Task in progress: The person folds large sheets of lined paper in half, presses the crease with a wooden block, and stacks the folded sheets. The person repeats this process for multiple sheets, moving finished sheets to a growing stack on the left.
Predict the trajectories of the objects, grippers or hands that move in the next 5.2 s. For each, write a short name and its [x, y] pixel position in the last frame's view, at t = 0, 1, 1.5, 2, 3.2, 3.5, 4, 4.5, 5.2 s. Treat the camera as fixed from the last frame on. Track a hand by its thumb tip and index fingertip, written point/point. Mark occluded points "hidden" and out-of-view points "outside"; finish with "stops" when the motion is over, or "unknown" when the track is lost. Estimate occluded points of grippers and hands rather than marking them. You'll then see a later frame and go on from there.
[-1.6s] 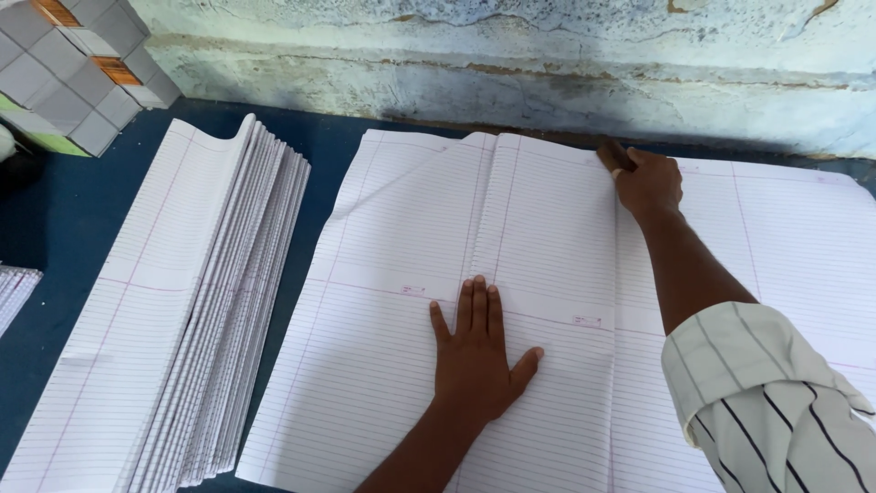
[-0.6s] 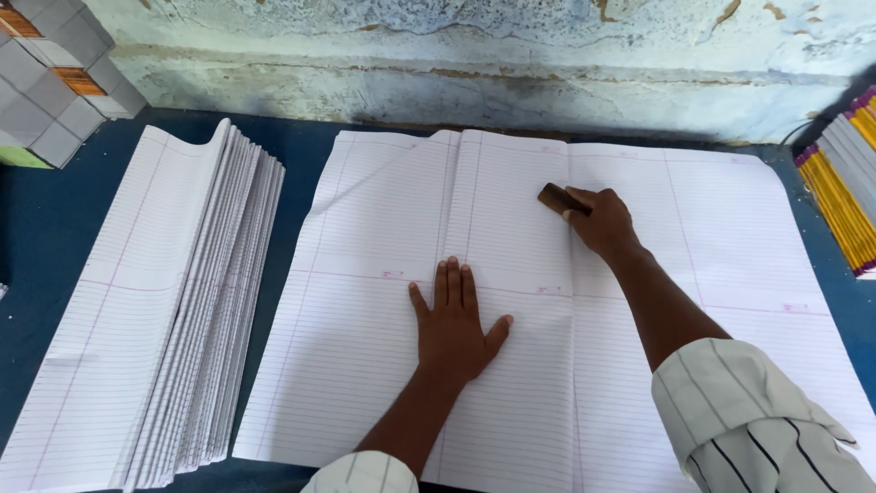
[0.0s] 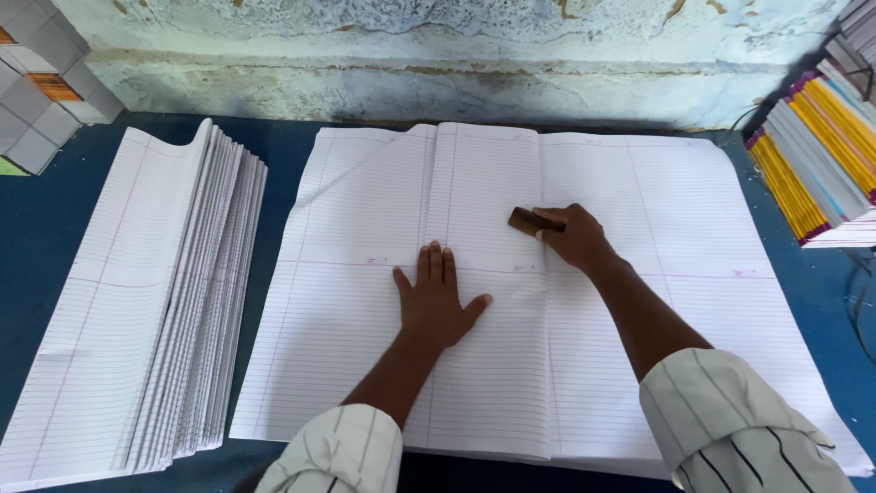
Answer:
wooden block: [535, 222] [544, 283] [543, 297] [544, 320] [553, 385] [554, 409] [562, 443] [564, 452] [650, 370]
left hand: [488, 297]/[446, 249] [446, 325]/[447, 259] [444, 323]/[443, 264] [445, 324]/[442, 265] [438, 308]/[435, 271] [443, 314]/[433, 271] stops
right hand: [539, 235]/[536, 214] [547, 293]/[540, 266] [546, 309]/[539, 280] [550, 330]/[542, 301] [565, 392]/[548, 363] [571, 414]/[549, 387] [578, 449]/[551, 423] [582, 455]/[556, 434] [637, 361]/[629, 343]

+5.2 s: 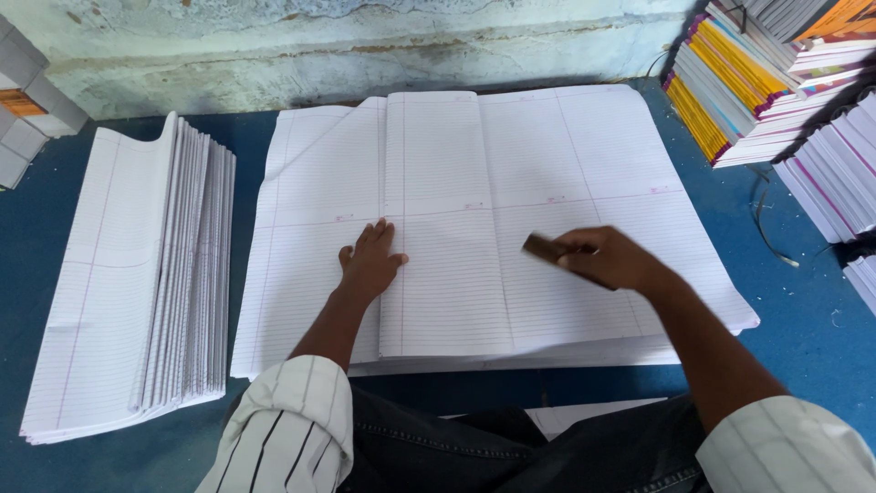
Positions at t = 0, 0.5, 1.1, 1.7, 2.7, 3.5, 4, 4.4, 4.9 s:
wooden block: [564, 260] [718, 222] [764, 285] [754, 319] hidden [759, 320] stops
left hand: [403, 257]/[388, 226] [400, 259]/[386, 227] [401, 260]/[385, 229] [400, 261]/[385, 230] [401, 259]/[386, 229] [402, 259]/[387, 229] [400, 257]/[388, 229] [400, 258]/[387, 230] [401, 247]/[373, 259]
right hand: [560, 262]/[555, 252] [706, 217]/[718, 198] [760, 275]/[767, 263] [741, 299]/[764, 311] [657, 199]/[677, 174] [497, 257]/[515, 235] [480, 267]/[502, 246] [472, 265]/[491, 248] [478, 251]/[488, 238]

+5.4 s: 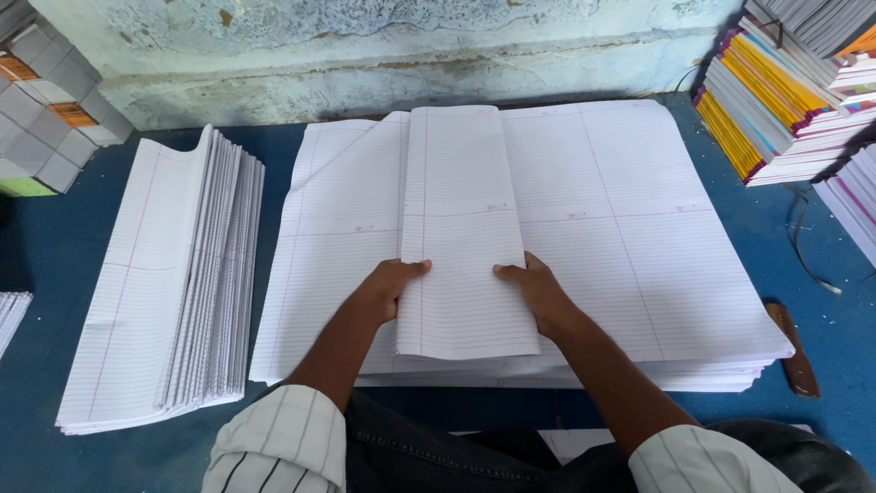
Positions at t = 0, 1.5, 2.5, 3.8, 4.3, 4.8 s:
folded lined paper sheets: [460, 216] [316, 175] [130, 247] [152, 270] stops
left hand: [429, 264]/[421, 272] [269, 226]/[272, 226] [65, 313]/[71, 312] [103, 345]/[67, 330] [102, 335]/[52, 309] [140, 309]/[151, 270]
right hand: [497, 268]/[506, 260] [338, 233]/[357, 213] [121, 329]/[160, 282] [140, 354]/[186, 287] [144, 355]/[186, 292] [150, 358]/[189, 329]

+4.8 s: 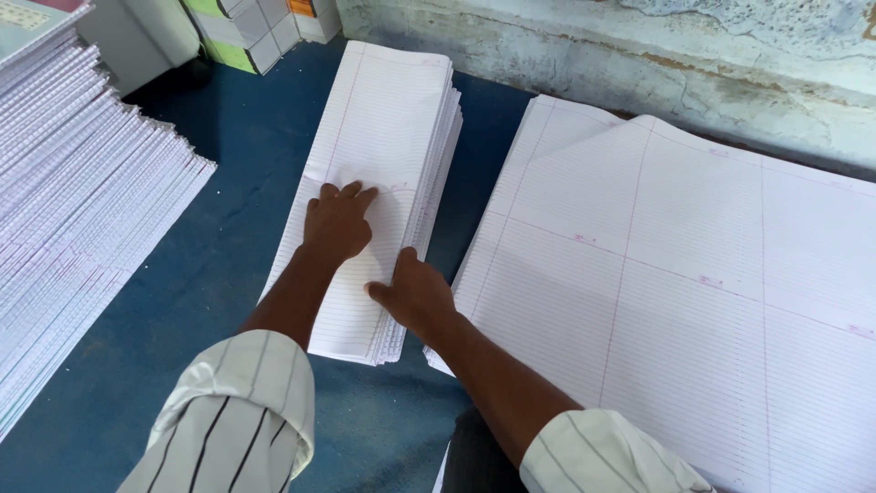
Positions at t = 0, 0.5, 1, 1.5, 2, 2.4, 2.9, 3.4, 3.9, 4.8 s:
left hand: [351, 226]/[369, 191] [375, 226]/[381, 188] [421, 192]/[408, 165] [448, 181]/[423, 154] [553, 221]/[540, 195] [651, 310]/[642, 284] [714, 366]/[702, 336] [787, 402]/[783, 374] [845, 451]/[864, 432] [856, 459]/[874, 442]
right hand: [367, 288]/[400, 271] [364, 287]/[396, 273] [359, 280]/[399, 264] [413, 255]/[445, 278] [575, 261]/[585, 271] [671, 312]/[689, 321] [757, 373]/[764, 349] [854, 412]/[860, 393] outside outside

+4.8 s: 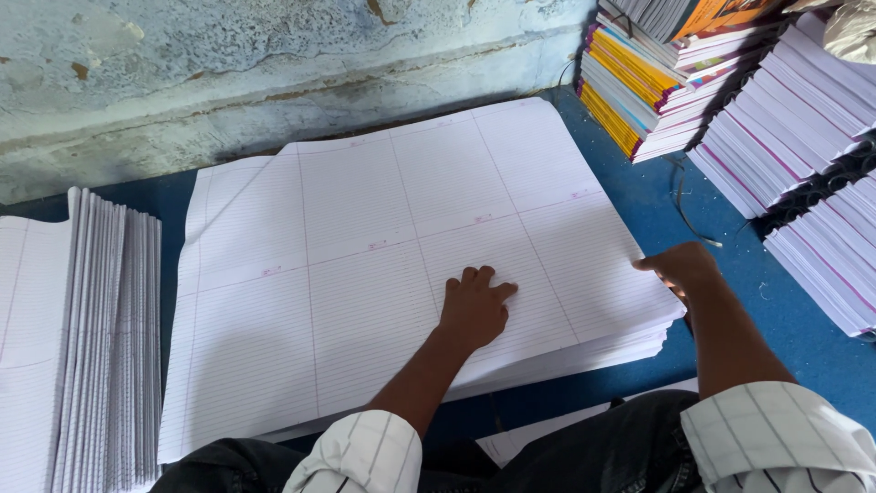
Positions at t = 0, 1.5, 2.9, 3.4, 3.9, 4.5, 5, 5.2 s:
left hand: [502, 310]/[511, 289] [504, 309]/[511, 289] [597, 298]/[582, 280] [579, 252]/[583, 263] [567, 242]/[570, 251] [561, 223]/[563, 231] [549, 215]/[554, 224] [568, 208]/[561, 220]
right hand: [634, 267]/[661, 275] [654, 284]/[675, 273] [673, 305]/[690, 328] [653, 299]/[661, 308] [653, 331]/[661, 337] [661, 335]/[659, 337] [656, 342]/[655, 341] [655, 342]/[654, 342]

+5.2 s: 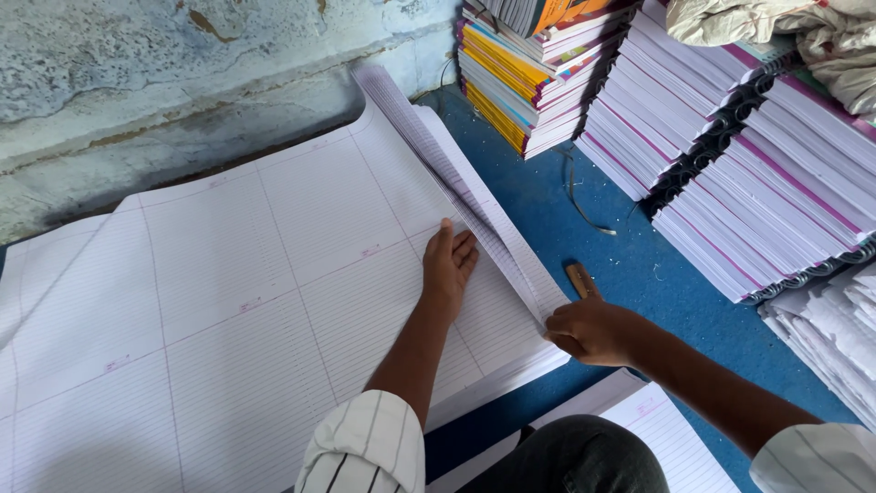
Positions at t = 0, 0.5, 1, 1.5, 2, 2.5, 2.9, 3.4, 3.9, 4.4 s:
left hand: [446, 220]/[450, 228] [439, 208]/[443, 219] [477, 219]/[445, 220] [474, 220]/[444, 220] [470, 225]/[462, 219] [469, 242]/[460, 211] [477, 220]/[463, 218] [477, 226]/[464, 218] [473, 228]/[469, 218] [466, 242]/[463, 211]

